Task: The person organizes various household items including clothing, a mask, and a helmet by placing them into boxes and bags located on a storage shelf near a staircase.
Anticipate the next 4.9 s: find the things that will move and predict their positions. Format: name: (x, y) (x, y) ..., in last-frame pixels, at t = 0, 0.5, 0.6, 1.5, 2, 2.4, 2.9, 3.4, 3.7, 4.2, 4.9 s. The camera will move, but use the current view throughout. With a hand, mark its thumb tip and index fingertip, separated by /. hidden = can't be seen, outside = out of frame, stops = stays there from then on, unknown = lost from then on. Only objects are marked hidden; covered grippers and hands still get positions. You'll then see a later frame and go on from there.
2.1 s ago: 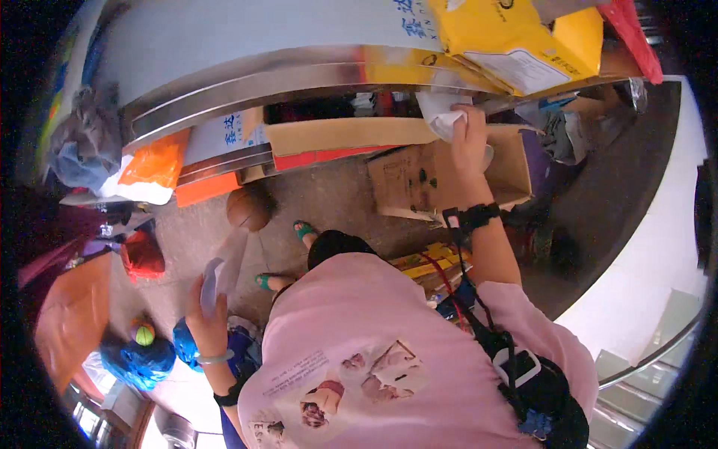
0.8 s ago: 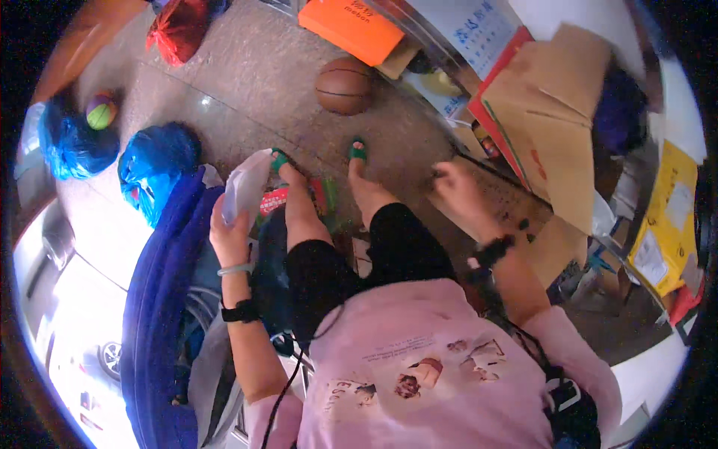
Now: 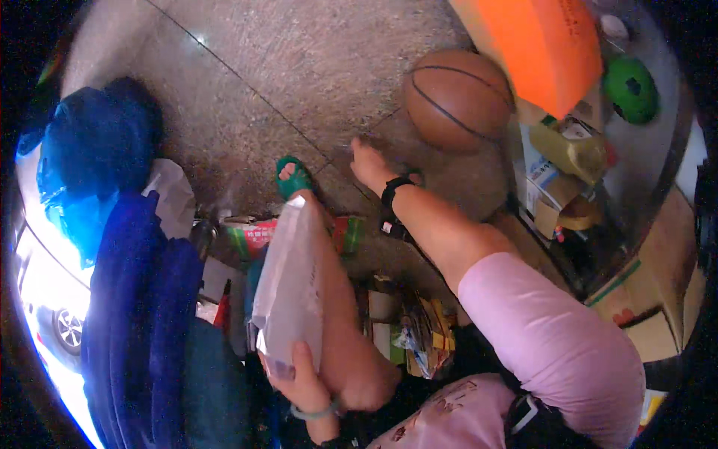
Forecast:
translucent white plastic pouch: (289, 286) (299, 276) (301, 270) outside hidden hidden hidden hidden hidden hidden hidden
left hand: (297, 345)/(266, 333) (311, 329)/(276, 313) (312, 327)/(274, 311) unknown
right hand: (357, 162)/(354, 148) (365, 157)/(372, 143) (362, 158)/(372, 145) (611, 303)/(583, 285) unknown

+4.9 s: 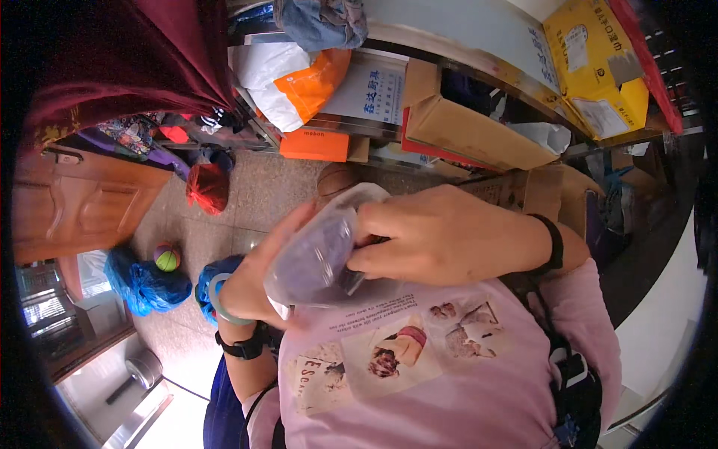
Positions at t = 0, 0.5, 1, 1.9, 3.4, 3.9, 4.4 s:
translucent white plastic pouch: (320, 253) (323, 273) (330, 271) (298, 217) (277, 195) (452, 169) (518, 124)
left hand: (302, 325)/(310, 208) (307, 334)/(319, 229) (320, 290)/(323, 224) (269, 272)/(293, 226) (260, 237)/(270, 204) (360, 211)/(365, 170) (366, 198)/(363, 175)
right hand: (389, 267)/(362, 263) (409, 277)/(390, 273) (414, 286)/(405, 284) (341, 215)/(342, 198) (337, 253)/(314, 146) (476, 202)/(477, 172) (532, 147)/(533, 132)

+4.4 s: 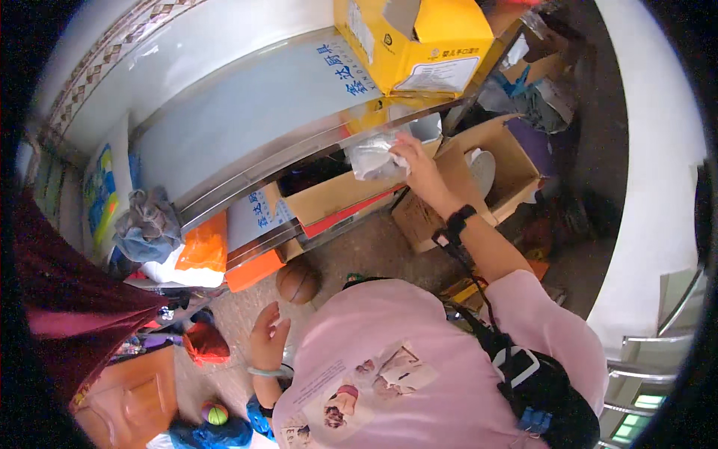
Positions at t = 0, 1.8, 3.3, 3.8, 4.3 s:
left hand: (286, 323)/(275, 305) (141, 406)/(125, 397) unknown
right hand: (404, 164)/(393, 151) (310, 248)/(301, 229) unknown

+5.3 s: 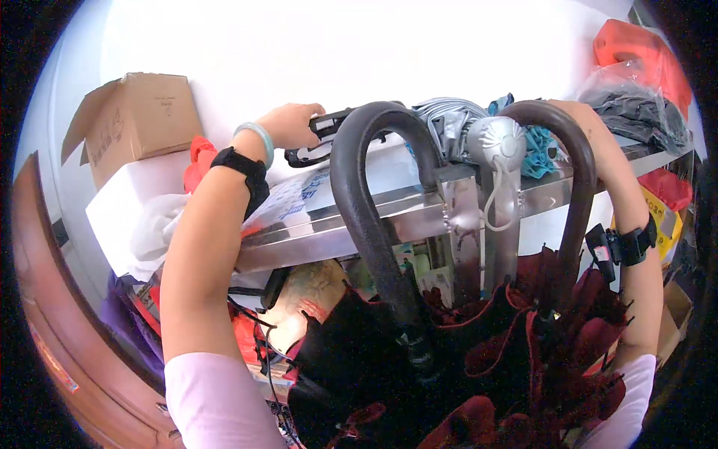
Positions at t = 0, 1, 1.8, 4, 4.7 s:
black and white dolphin toy: (331, 135) (372, 141) (298, 107) outside outside
left hand: (312, 138)/(322, 119) (348, 151)/(346, 145) (268, 98)/(266, 90) outside outside
right hand: (547, 134)/(551, 124) (546, 133)/(549, 126) (545, 130)/(548, 124) outside outside/(512, 432)

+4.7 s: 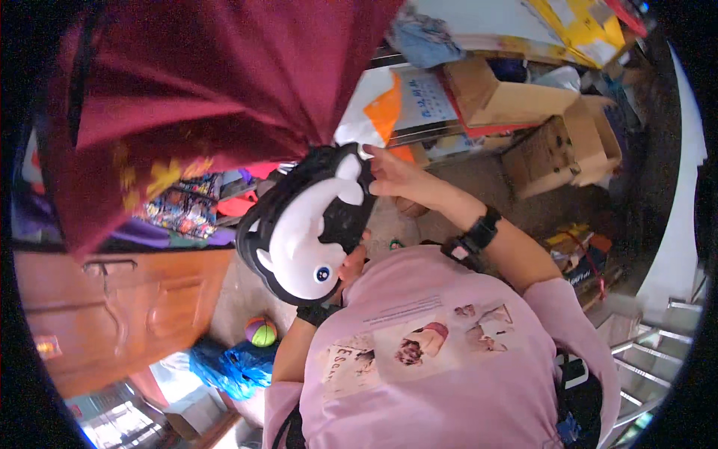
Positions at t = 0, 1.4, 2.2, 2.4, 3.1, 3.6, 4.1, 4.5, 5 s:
black and white dolphin toy: (309, 224) (564, 108) hidden hidden hidden hidden (576, 117) (616, 144) hidden
left hand: (307, 239)/(347, 229) (415, 136)/(415, 141) (402, 143)/(399, 149) (399, 148)/(395, 154) (393, 161)/(389, 167) (396, 159)/(392, 164) (413, 153)/(410, 156) (411, 162)/(408, 164) (390, 198)/(387, 198)
right hand: (367, 192)/(358, 151) (579, 130)/(571, 128) (514, 46)/(529, 54) (508, 37)/(520, 44) (506, 43)/(507, 48) (540, 65)/(532, 61) (587, 146)/(581, 137) (614, 142)/(616, 147) (559, 121)/(567, 120)

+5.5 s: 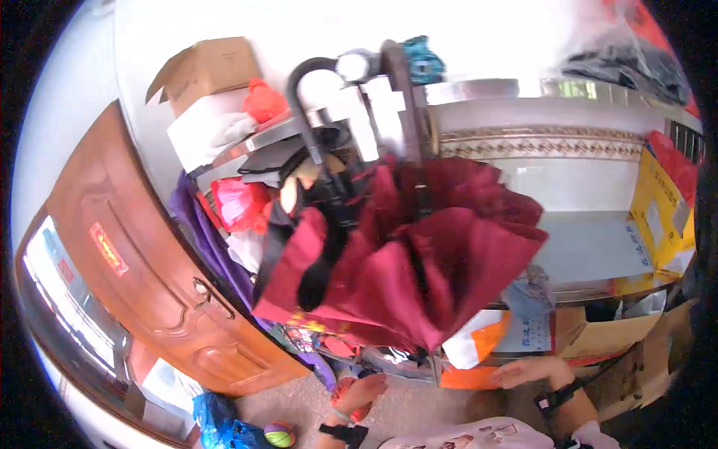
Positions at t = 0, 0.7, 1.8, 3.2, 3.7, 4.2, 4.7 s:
knotted red plastic bag bundle: (265, 102) (265, 102) (265, 102) (271, 95) (254, 56) (214, 80) (293, 206)
crumpled white plastic bag: (228, 132) (228, 132) (238, 132) (224, 143) (227, 138) (192, 147) (172, 167)
left hand: (385, 388)/(388, 381) (210, 261)/(213, 251) (226, 143)/(229, 138) (220, 150)/(225, 146) (222, 149)/(227, 143) (196, 162)/(189, 136) (200, 193)/(256, 186)
right hand: (504, 387)/(490, 379) (478, 375)/(465, 354) (233, 54)/(258, 39) (246, 108)/(275, 88) (225, 64)/(253, 54) (209, 119)/(185, 75) (277, 262)/(238, 249)

